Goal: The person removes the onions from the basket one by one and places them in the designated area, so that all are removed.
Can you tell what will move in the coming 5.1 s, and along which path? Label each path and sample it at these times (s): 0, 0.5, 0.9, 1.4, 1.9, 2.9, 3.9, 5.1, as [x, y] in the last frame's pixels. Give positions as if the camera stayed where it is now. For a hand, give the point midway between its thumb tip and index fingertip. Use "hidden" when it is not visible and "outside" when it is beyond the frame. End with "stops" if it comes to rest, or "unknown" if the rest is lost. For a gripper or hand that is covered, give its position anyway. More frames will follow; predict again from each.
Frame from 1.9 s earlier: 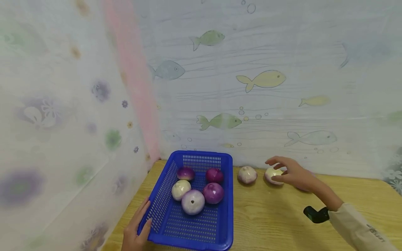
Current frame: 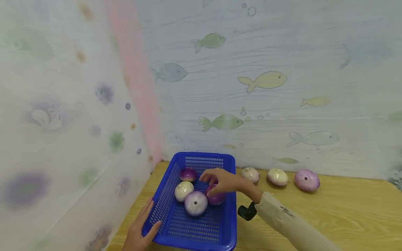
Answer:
large white-lilac onion: [196, 204] [196, 204] [195, 204] [188, 209] [182, 214] [186, 206] [218, 187] [264, 181]
right hand: [202, 188] [195, 193] [193, 200] [185, 206] [177, 213] [182, 205] [214, 185] [260, 178]

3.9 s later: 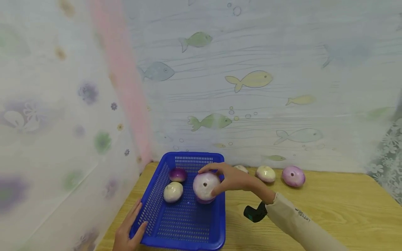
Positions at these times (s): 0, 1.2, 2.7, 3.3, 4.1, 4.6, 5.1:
large white-lilac onion: [207, 186] [251, 178] [288, 181] [311, 181] [321, 183] [320, 181] [319, 177]
right hand: [203, 184] [247, 176] [286, 178] [308, 177] [316, 178] [317, 177] [320, 175]

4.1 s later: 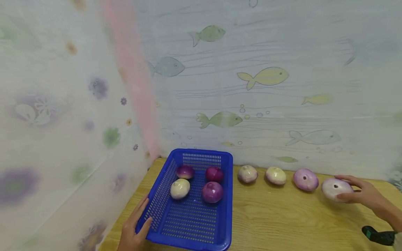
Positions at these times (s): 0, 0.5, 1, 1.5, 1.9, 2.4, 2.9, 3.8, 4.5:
right hand: [330, 183] [331, 182] [335, 180] [339, 181] [343, 179] [333, 174] [314, 170] [267, 175] [237, 173]

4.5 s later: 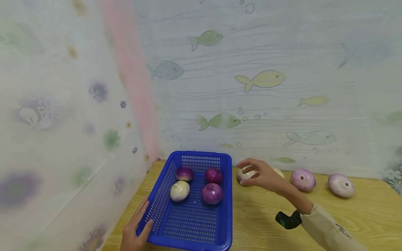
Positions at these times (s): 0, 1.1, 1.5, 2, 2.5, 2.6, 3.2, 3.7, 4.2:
large purple onion: [212, 194] [212, 194] [212, 194] [207, 199] [199, 208] [198, 211] [191, 218] [190, 212] [195, 202]
right hand: [237, 174] [208, 179] [207, 183] [204, 190] [196, 202] [194, 204] [187, 214] [186, 209] [192, 199]

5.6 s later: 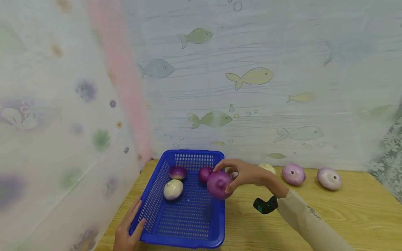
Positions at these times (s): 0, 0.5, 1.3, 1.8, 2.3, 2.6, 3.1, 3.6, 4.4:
large purple onion: [220, 185] [232, 184] [239, 189] [240, 191] [241, 194] [242, 193] [241, 191] stops
right hand: [218, 182] [230, 182] [236, 186] [237, 189] [239, 190] [241, 189] [241, 187] [238, 180] [213, 176]

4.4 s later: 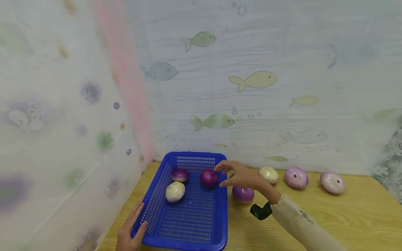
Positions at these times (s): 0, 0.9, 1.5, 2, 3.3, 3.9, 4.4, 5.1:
cream white onion: [175, 192] [175, 192] [175, 191] [174, 193] [169, 196] [167, 191] [177, 188] [195, 183]
right hand: [215, 178] [186, 185] [173, 189] [170, 191] [164, 197] [161, 193] [172, 189] [190, 186]

